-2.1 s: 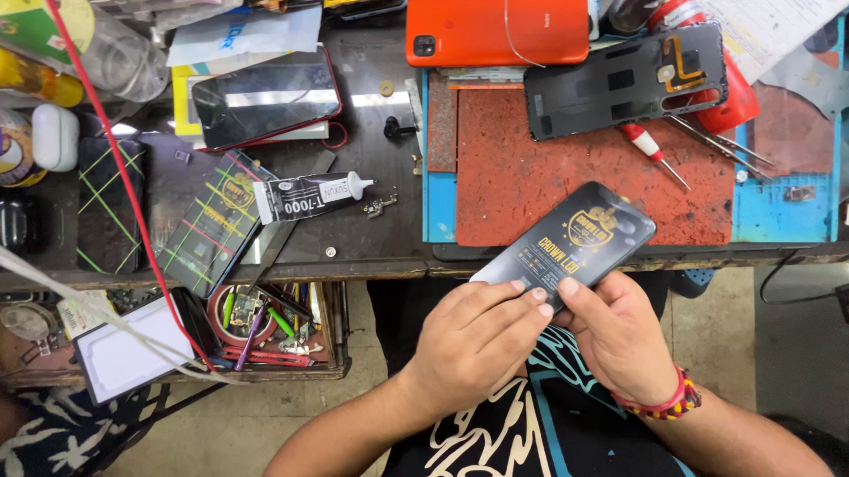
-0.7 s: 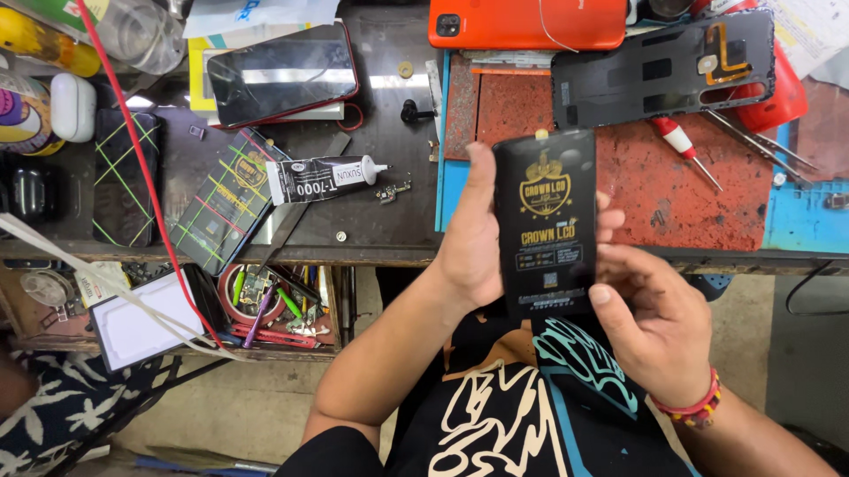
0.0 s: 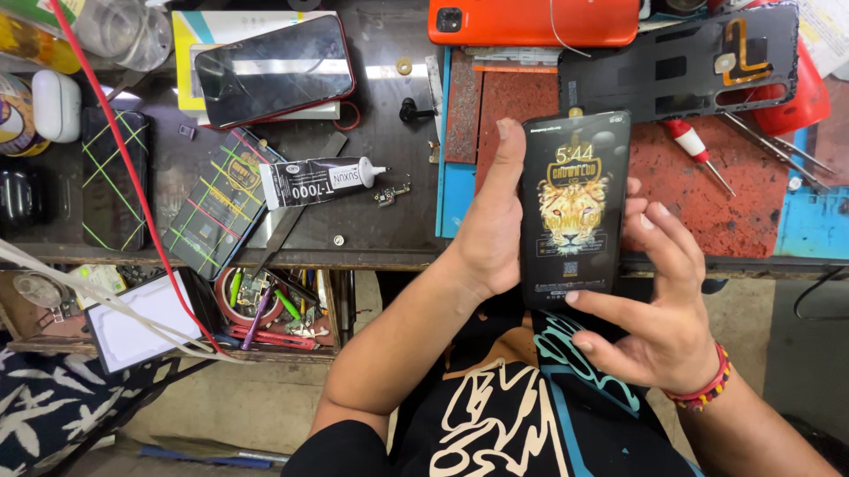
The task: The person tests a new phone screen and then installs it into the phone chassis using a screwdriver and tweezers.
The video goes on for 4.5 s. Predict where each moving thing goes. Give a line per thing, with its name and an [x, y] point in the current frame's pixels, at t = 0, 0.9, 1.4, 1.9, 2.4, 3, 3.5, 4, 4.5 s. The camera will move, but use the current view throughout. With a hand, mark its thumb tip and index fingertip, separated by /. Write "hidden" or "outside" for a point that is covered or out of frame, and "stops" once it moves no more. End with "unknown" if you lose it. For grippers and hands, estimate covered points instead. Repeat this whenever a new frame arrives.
black smartphone with Crown LCD screen film: [573, 209] [581, 213] [571, 217] [553, 209] stops
left hand: [493, 125]/[608, 158] [500, 128]/[614, 155] [496, 117]/[611, 154] [479, 109]/[598, 143] [486, 105]/[607, 147] [484, 110]/[602, 143] [484, 109]/[608, 154] [483, 111]/[603, 145] [480, 107]/[603, 143]
right hand: [572, 332]/[577, 295] [579, 311]/[591, 251] [590, 293]/[621, 219] [604, 289]/[641, 208] [571, 309]/[576, 256] [552, 342]/[556, 273] [552, 340]/[564, 277] [550, 315]/[571, 250] [593, 306]/[626, 233]

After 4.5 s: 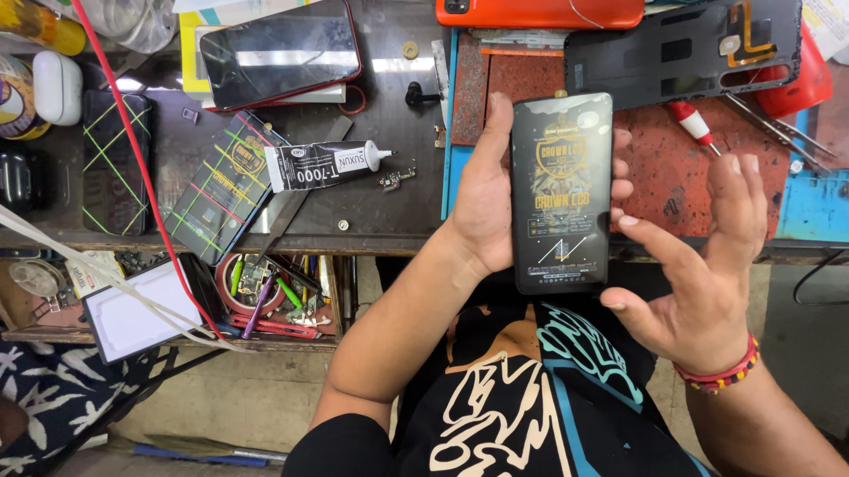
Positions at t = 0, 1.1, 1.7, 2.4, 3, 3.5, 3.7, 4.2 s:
black smartphone with Crown LCD screen film: [561, 193] [556, 187] [556, 173] [552, 181] [545, 178] [530, 187] [537, 180] [548, 181]
left hand: [485, 94]/[607, 129] [476, 89]/[601, 121] [455, 87]/[594, 107] [439, 95]/[589, 110] [435, 97]/[587, 125] [404, 131]/[553, 144] [405, 128]/[530, 121] [433, 113]/[556, 136]
right hand: [597, 292]/[630, 220] [571, 321]/[594, 254] [583, 284]/[643, 219] [571, 301]/[592, 266] [625, 283]/[624, 215] [602, 286]/[620, 227] [618, 287]/[610, 219] [596, 291]/[583, 222]

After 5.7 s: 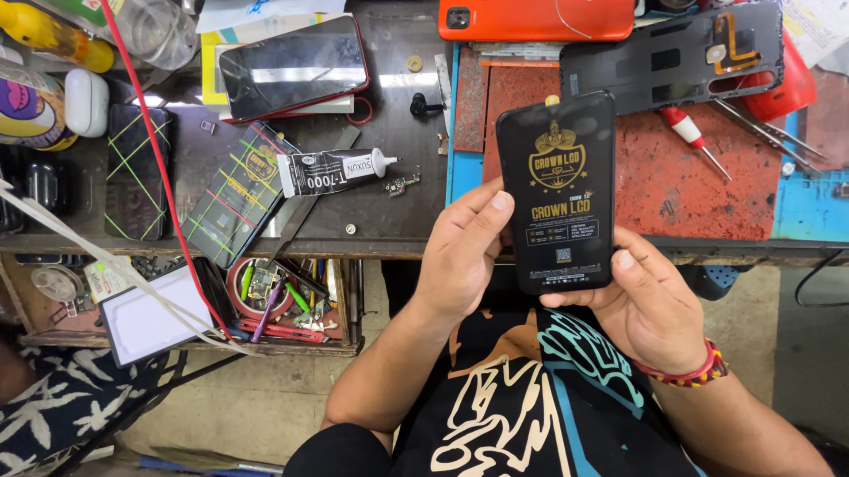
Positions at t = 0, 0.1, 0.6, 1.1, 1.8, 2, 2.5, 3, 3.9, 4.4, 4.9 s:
black smartphone with Crown LCD screen film: [558, 193] [559, 194] [574, 200] [590, 213] [589, 217] [588, 216] [574, 210] [579, 209] stops
left hand: [502, 199]/[538, 175] [502, 198]/[539, 174] [510, 210]/[544, 184] [522, 223]/[560, 199] [524, 217]/[564, 204] [525, 217]/[562, 211] [519, 199]/[562, 191] [518, 205]/[558, 190] [519, 206]/[557, 189] [523, 206]/[562, 192] [524, 207]/[562, 194]
right hand: [626, 253]/[574, 224] [627, 251]/[573, 222] [594, 277]/[579, 233] [593, 278]/[582, 237] [634, 265]/[580, 239] [632, 265]/[579, 241] [604, 279]/[577, 230] [600, 279]/[579, 234] [584, 287]/[578, 234] stops

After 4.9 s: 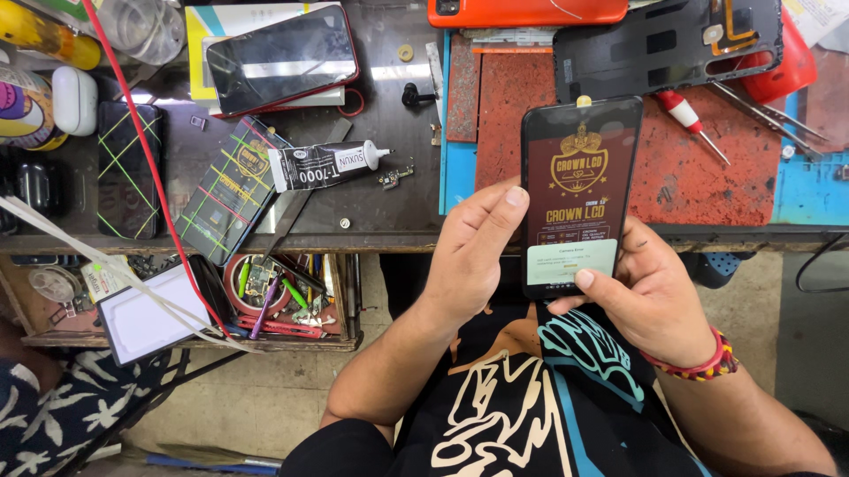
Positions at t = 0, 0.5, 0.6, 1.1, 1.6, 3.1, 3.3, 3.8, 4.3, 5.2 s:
black smartphone with Crown LCD screen film: [578, 197] [577, 198] [577, 199] [578, 199] [579, 198] [581, 199] [581, 199] [582, 198] [582, 199] [532, 233]
left hand: [517, 196]/[557, 182] [516, 197]/[557, 178] [517, 196]/[557, 179] [516, 196]/[557, 189] [518, 196]/[558, 181] [519, 196]/[559, 189] [520, 196]/[559, 189] [520, 196]/[559, 184] [519, 200]/[554, 196] [446, 164]/[573, 189]
right hand: [583, 272]/[574, 221] [588, 278]/[576, 223] [585, 279]/[576, 224] [598, 276]/[580, 220] [596, 275]/[579, 220] [588, 274]/[579, 219] [592, 274]/[579, 220] [586, 271]/[577, 221] [645, 237]/[572, 223] [594, 276]/[542, 269]

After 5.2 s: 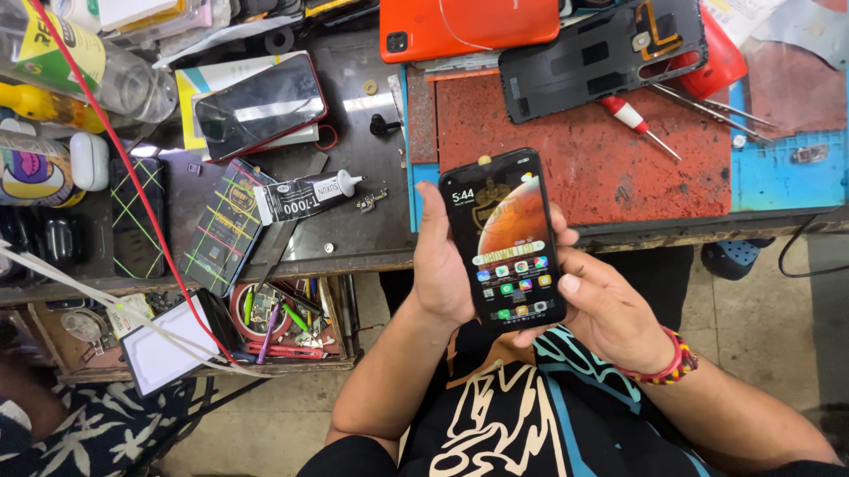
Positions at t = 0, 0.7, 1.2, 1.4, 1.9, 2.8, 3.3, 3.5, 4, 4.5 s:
black smartphone with Crown LCD screen film: [504, 241] [503, 197] [528, 200] [530, 203] [529, 187] [532, 185] [531, 186] [530, 186] [528, 185] [520, 185]
red and white screwdriver: [637, 125] [637, 125] [633, 116] [685, 161] [684, 126] [604, 123] hidden hidden hidden hidden
left hand: [416, 183]/[533, 198] [512, 234]/[516, 207] [543, 221]/[547, 173] [527, 245]/[543, 181] [552, 231]/[546, 181] [537, 236]/[561, 179] [536, 234]/[559, 175] [535, 235]/[558, 177] [541, 240]/[557, 181] [514, 214]/[513, 159]
right hand: [570, 278]/[523, 274] [567, 247]/[550, 212] [622, 118]/[630, 107] [680, 164]/[678, 129] [684, 138]/[697, 103] [599, 131]/[611, 104] [575, 141]/[578, 123] [581, 133]/[628, 112] [594, 141]/[617, 108] [582, 134]/[601, 102]

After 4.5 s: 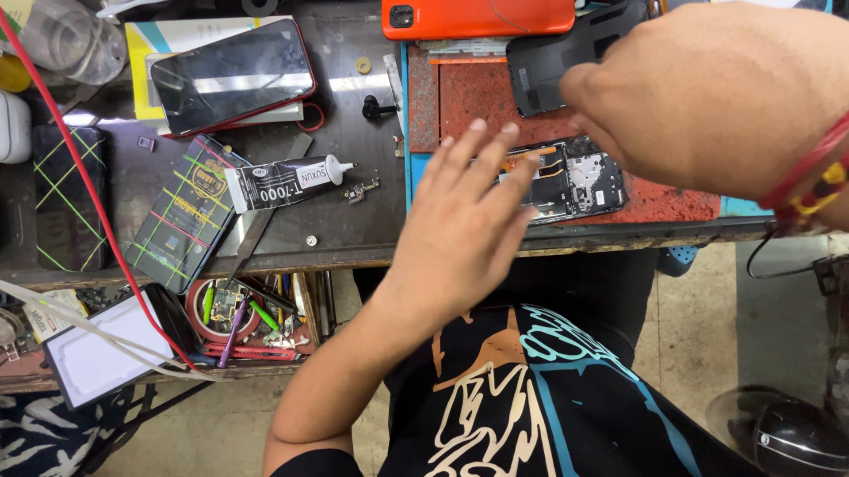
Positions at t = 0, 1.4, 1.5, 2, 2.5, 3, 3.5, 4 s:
left hand: [526, 214]/[530, 157] [554, 222]/[551, 172] [552, 244]/[552, 191] [541, 240]/[553, 191] [539, 240]/[554, 187] [542, 244]/[550, 193] [609, 366]/[625, 311] [627, 350]/[646, 298]
right hand: [597, 136]/[615, 105] [625, 167]/[612, 151] [631, 181]/[621, 164] [625, 179]/[631, 166] [597, 190]/[645, 178] [628, 195]/[652, 172] [612, 188]/[604, 156] [626, 188]/[622, 147]

